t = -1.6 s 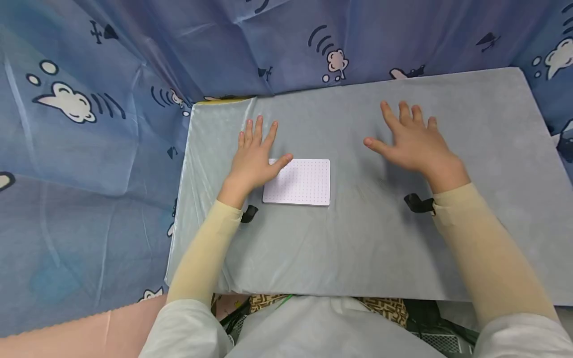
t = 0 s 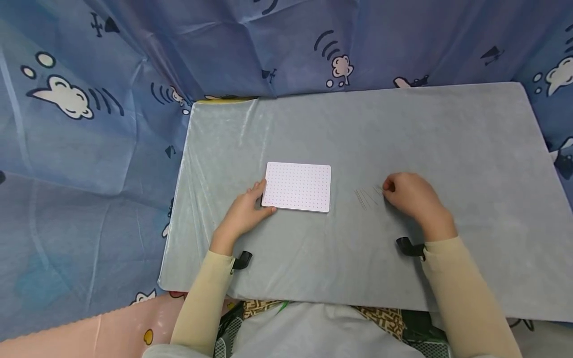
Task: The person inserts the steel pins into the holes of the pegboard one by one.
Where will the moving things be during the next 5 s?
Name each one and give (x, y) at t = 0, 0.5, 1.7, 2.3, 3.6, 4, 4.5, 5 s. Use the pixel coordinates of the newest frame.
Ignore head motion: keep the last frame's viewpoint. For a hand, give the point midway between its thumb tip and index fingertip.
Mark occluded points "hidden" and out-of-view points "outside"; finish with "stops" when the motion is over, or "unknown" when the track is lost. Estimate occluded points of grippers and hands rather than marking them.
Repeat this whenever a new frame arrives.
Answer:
thin steel pin: (384, 191) (380, 192) (312, 181) stops
right hand: (393, 191) (393, 188) (325, 178) (323, 179) (362, 179) (391, 185) (395, 195) (397, 198)

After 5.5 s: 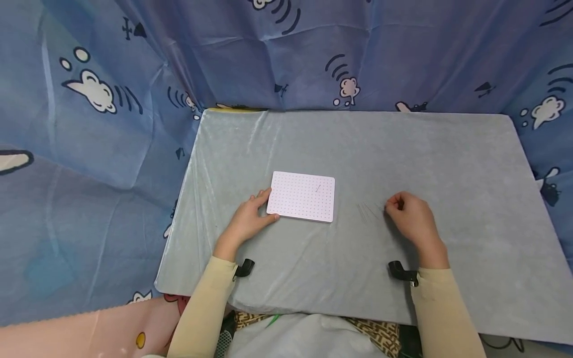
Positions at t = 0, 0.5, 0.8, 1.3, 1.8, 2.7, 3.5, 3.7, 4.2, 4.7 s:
thin steel pin: (386, 208) (367, 199) (356, 196) (334, 189) (323, 193) stops
right hand: (397, 205) (380, 197) (368, 193) (346, 186) (336, 191) (333, 194) (336, 194) (342, 194) (361, 190) (384, 200)

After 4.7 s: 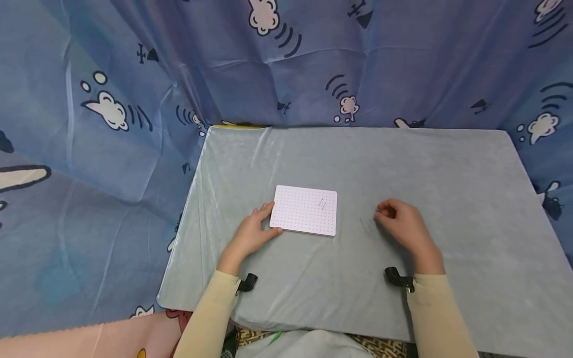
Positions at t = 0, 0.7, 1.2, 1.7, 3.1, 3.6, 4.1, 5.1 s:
thin steel pin: hidden (389, 223) (390, 224) (390, 224) (347, 207) (332, 208) (328, 207) (327, 207)
right hand: (385, 212) (400, 221) (400, 225) (403, 221) (361, 205) (345, 206) (341, 205) (339, 206)

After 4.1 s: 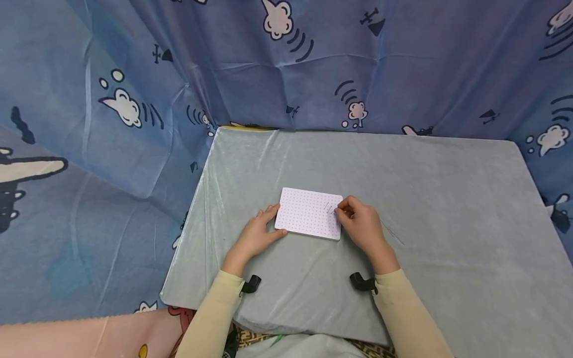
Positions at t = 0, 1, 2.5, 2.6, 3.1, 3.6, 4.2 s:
thin steel pin: hidden hidden (379, 233) (379, 233) (378, 233) (372, 233) (344, 220)
right hand: (347, 210) (346, 211) (391, 230) (391, 231) (388, 231) (392, 231) (357, 221)

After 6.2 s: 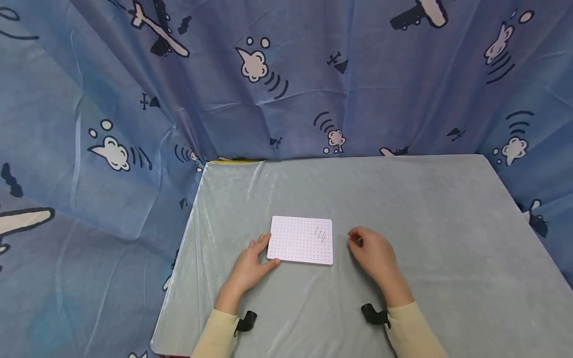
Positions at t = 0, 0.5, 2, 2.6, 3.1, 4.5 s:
thin steel pin: hidden (369, 245) (348, 229) (330, 235) (328, 238) (326, 240)
right hand: (358, 238) (380, 245) (358, 227) (341, 234) (341, 236) (381, 239)

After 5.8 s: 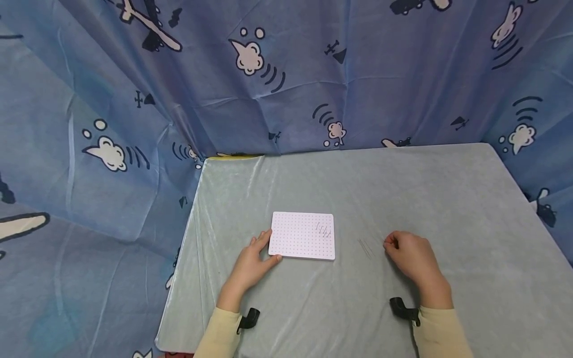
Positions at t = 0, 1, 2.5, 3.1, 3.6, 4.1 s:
thin steel pin: (385, 245) (368, 243) (332, 238) stops
right hand: (395, 246) (384, 241) (345, 239) (345, 238) (365, 232) (373, 242)

